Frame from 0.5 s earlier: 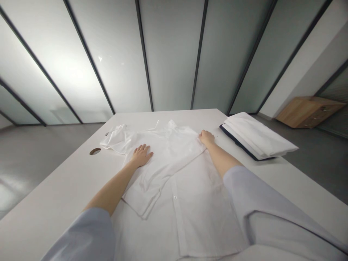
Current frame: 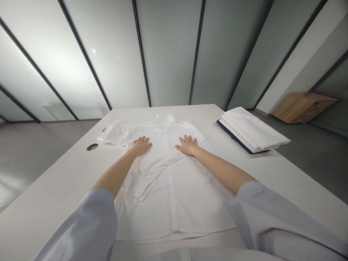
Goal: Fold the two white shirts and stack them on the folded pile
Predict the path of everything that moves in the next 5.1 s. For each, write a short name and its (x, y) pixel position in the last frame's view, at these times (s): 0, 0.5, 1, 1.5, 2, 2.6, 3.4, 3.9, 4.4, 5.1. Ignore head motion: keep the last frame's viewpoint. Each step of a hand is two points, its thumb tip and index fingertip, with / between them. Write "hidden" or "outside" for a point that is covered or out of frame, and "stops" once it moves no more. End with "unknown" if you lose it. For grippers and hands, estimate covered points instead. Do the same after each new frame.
white long-sleeved shirt: (170, 165) (170, 156) (172, 156) (172, 157) (172, 156) (172, 158) (170, 158) (170, 158) (174, 159) (175, 159)
left hand: (151, 144)/(149, 138) (168, 163)/(168, 151) (165, 164)/(165, 163) (170, 157)/(171, 151) unknown
right hand: (175, 145)/(179, 139) (184, 136)/(185, 132) (191, 140)/(190, 140) (189, 143)/(188, 138) (186, 147)/(188, 139) (186, 147)/(188, 140) (186, 147)/(188, 140) (186, 147)/(188, 140) (187, 147)/(188, 142) (184, 130)/(178, 128)

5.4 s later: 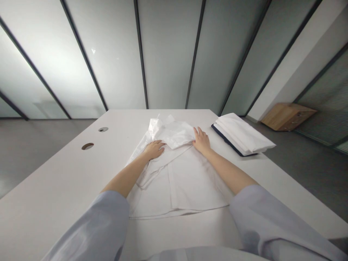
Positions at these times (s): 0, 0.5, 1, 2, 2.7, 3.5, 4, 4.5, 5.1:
white long-sleeved shirt: (172, 159) (170, 161) (171, 161) (169, 162) (169, 165) (170, 173) (171, 173) (171, 177) (171, 180)
left hand: (163, 149)/(166, 145) (163, 149)/(165, 145) (156, 146)/(156, 136) (134, 139)/(136, 138) (134, 139)/(131, 135) (136, 140)/(136, 134) (142, 139)/(141, 134) (146, 147)/(143, 141) (156, 144)/(152, 140)
right hand: (195, 141)/(194, 129) (176, 146)/(175, 144) (215, 131)/(215, 129) (201, 152)/(197, 147) (198, 150)/(197, 147) (190, 151)/(190, 149) (192, 148)/(191, 145) (189, 149)/(188, 143) (182, 143)/(183, 140)

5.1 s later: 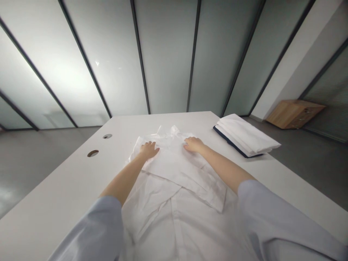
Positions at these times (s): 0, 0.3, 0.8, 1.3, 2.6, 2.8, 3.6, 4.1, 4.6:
white long-sleeved shirt: (175, 184) (173, 188) (174, 193) (175, 193) (174, 194) (173, 193) (173, 168) (171, 156) (170, 152)
left hand: (158, 148)/(154, 145) (162, 149)/(159, 144) (162, 144)/(157, 139) (161, 142)/(160, 142) (159, 147)/(154, 140) (165, 152)/(160, 144) (169, 150)/(164, 144) (168, 148)/(162, 143) (163, 156)/(161, 151)
right hand: (184, 146)/(185, 143) (177, 146)/(178, 142) (177, 143)/(178, 141) (180, 140)/(179, 140) (176, 145)/(179, 139) (176, 144)/(179, 138) (171, 148)/(176, 142) (173, 149)/(177, 144) (177, 151)/(179, 145)

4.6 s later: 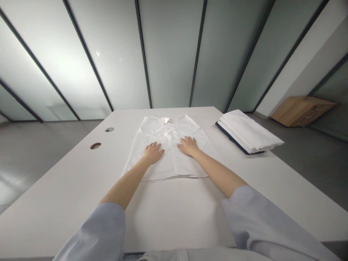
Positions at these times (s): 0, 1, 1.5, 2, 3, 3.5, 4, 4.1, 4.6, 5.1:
white long-sleeved shirt: (171, 146) (169, 146) (169, 146) (170, 145) (171, 140) (169, 137) (169, 137) (170, 136) (170, 133) (171, 131)
left hand: (163, 150)/(161, 145) (161, 152)/(160, 152) (160, 151)/(160, 152) (159, 150)/(159, 152) (164, 153)/(165, 150) (172, 162)/(167, 151) (166, 158)/(170, 153) (163, 157)/(169, 152) (150, 152)/(156, 147) (146, 146)/(147, 140)
right hand: (178, 145)/(180, 140) (182, 150)/(184, 147) (183, 149)/(184, 150) (184, 148)/(184, 149) (180, 152)/(180, 150) (174, 157)/(177, 150) (177, 158)/(174, 154) (179, 156)/(174, 153) (193, 148)/(188, 144) (198, 142)/(194, 133)

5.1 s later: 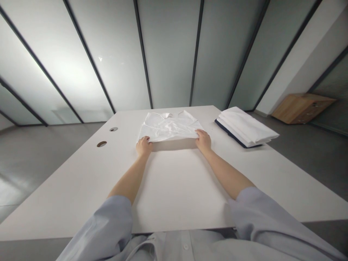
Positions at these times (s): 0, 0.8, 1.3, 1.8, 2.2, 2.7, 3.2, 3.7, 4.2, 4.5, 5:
white long-sleeved shirt: (172, 129) (173, 130) (172, 131) (173, 141) (173, 138) (172, 150) (172, 144) stops
left hand: (148, 143)/(149, 137) (152, 146)/(153, 144) (149, 146)/(151, 144) (146, 156)/(150, 155) (148, 131)/(148, 132) (149, 145)/(149, 146) (145, 130)/(145, 129) (142, 129)/(142, 129) (142, 129)/(141, 126) (164, 135)/(160, 132) (160, 136)/(156, 129)
right hand: (198, 139)/(194, 130) (194, 141)/(192, 140) (198, 141)/(195, 141) (208, 148)/(202, 150) (196, 128)/(195, 128) (199, 141)/(197, 143) (196, 122)/(195, 123) (192, 123)/(193, 125) (192, 124)/(193, 121) (177, 133)/(178, 131) (177, 135)/(179, 131)

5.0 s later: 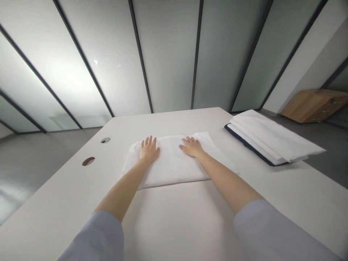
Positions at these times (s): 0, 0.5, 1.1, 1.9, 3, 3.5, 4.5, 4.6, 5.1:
white long-sleeved shirt: (173, 159) (175, 157) (174, 150) (176, 150) (173, 148) (171, 156) (179, 162) (180, 165) (179, 167)
left hand: (160, 147)/(156, 139) (172, 150)/(167, 143) (175, 155)/(171, 150) (149, 159)/(143, 152) (149, 160)/(148, 153) (180, 176)/(171, 176) (159, 150)/(156, 145) (161, 149)/(159, 146) (154, 146)/(154, 142)
right hand: (180, 146)/(183, 140) (175, 152)/(177, 146) (177, 150)/(177, 147) (206, 154)/(208, 147) (196, 163)/(192, 156) (203, 153)/(201, 150) (200, 147)/(198, 142) (199, 148)/(199, 142) (201, 150)/(196, 142)

